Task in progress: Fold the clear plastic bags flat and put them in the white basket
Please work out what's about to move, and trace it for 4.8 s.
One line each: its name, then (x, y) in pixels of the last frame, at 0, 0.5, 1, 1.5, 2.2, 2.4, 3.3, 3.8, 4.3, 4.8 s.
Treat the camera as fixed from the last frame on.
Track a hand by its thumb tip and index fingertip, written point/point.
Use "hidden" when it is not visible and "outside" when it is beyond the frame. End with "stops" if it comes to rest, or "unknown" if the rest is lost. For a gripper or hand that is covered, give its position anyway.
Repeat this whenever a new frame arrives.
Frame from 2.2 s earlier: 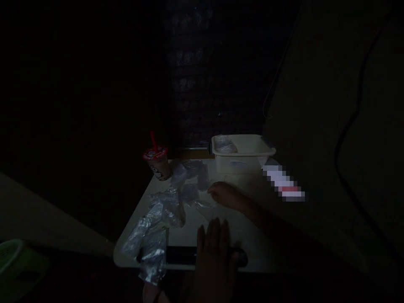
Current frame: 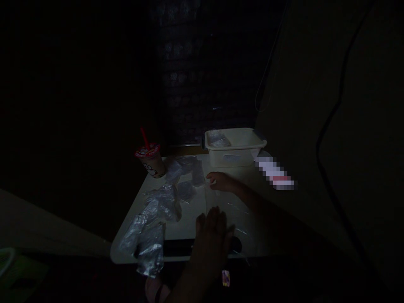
clear plastic bag: (227, 212) (230, 211) (231, 212) (229, 216) (229, 215) (229, 212) (232, 210) (234, 210) (245, 212) (245, 213)
left hand: (230, 232)/(227, 216) (234, 222)/(228, 209) (235, 230)/(226, 211) (208, 236)/(210, 216) (209, 249)/(214, 224) (211, 256)/(214, 227) (225, 253)/(234, 232) (253, 258)/(256, 245) (241, 206)/(244, 197) (254, 215)/(254, 201)
right hand: (212, 188)/(205, 180) (216, 190)/(214, 191) (233, 194)/(230, 197) (235, 193)/(232, 198) (239, 193)/(229, 190) (216, 226)/(208, 206) (269, 187)/(269, 190) (265, 186)/(266, 193) (246, 180)/(247, 189) (273, 180)/(266, 186)

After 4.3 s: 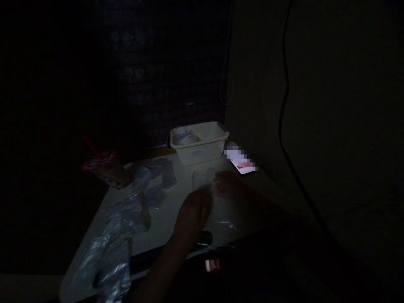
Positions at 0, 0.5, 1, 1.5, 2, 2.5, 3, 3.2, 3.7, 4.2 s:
clear plastic bag: (213, 206) (214, 207) (214, 208) (210, 209) (213, 219) (207, 224) (210, 231) (211, 231) (211, 210) (207, 204)
left hand: (207, 202)/(211, 192) (222, 207)/(222, 193) (212, 203)/(216, 188) (181, 242)/(191, 215) (195, 223)/(202, 216) (187, 226)/(195, 220) (186, 226)/(194, 224) (187, 226)/(194, 224) (192, 217)/(199, 222) (193, 209)/(193, 220)
right hand: (214, 174)/(215, 183) (236, 170)/(231, 177) (234, 198)/(230, 197) (234, 240)/(226, 228) (241, 230)/(234, 219) (234, 234)/(221, 224) (232, 223)/(226, 213) (232, 219)/(227, 213) (231, 209)/(228, 212) (230, 202)/(227, 206)

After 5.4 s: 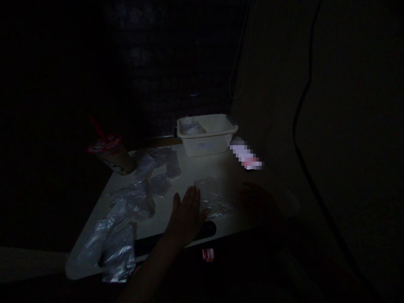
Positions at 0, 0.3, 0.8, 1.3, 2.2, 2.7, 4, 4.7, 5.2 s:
clear plastic bag: (216, 200) (213, 200) (206, 200) (209, 197) (210, 197) (216, 195) (203, 188) (204, 189) (208, 197)
right hand: (243, 196)/(242, 184) (238, 200)/(235, 187) (208, 204)/(204, 188) (221, 201)/(220, 186) (216, 195)/(217, 179) unknown

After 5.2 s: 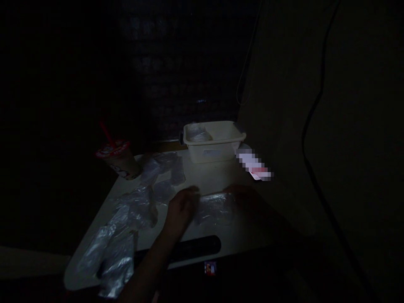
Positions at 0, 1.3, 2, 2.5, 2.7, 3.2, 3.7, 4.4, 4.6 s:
clear plastic bag: (213, 208) (208, 206) (214, 208) (216, 207) (215, 205) (203, 175) (205, 174) (208, 181) (212, 180)
left hand: (194, 200)/(199, 195) (205, 217)/(205, 200) (205, 217)/(205, 199) (205, 217)/(205, 198) (204, 209)/(201, 190) (202, 176)/(203, 180) (200, 176)/(200, 178) (195, 178)/(199, 175) (204, 182)/(206, 172)
right hand: (230, 196)/(227, 197) (208, 215)/(211, 195) (223, 206)/(228, 189) (226, 194)/(225, 194) (222, 190)/(224, 193) (213, 169)/(211, 173) (210, 176)/(213, 179) (217, 176)/(212, 174) (222, 170)/(216, 169)

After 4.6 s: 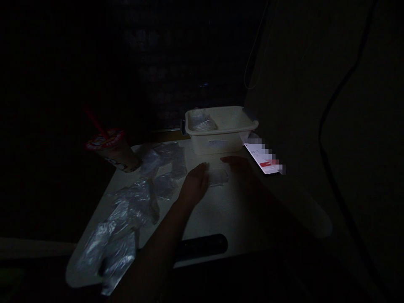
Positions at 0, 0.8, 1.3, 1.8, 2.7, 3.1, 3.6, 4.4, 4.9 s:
clear plastic bag: (217, 173) (208, 180) (208, 180) (208, 181) (215, 177) (215, 177) (211, 175) (213, 176) (211, 169)
left hand: (208, 176)/(210, 165) (210, 185)/(210, 170) (210, 184)/(211, 170) unknown
right hand: (228, 164)/(221, 162) (202, 182)/(207, 168) (202, 182)/(208, 169) (202, 182)/(207, 168) (220, 170)/(219, 167) (219, 169)/(219, 170) (218, 164)/(218, 167) (218, 163)/(216, 160) (216, 166)/(219, 171)

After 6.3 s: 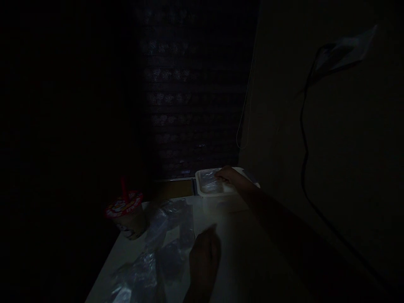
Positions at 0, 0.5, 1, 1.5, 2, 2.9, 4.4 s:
clear plastic bag: (186, 226) (186, 226) (186, 226) (186, 226) (199, 236) (232, 263) (223, 258)
left hand: (214, 241)/(216, 228) (216, 240)/(217, 228) (216, 241)/(217, 228) (200, 239)/(195, 226) unknown
right hand: (215, 175)/(219, 177) (209, 176)/(209, 172) (205, 176)/(204, 175) (229, 215)/(222, 213) (248, 247)/(238, 245) (244, 244)/(240, 247) (255, 231)/(249, 233)

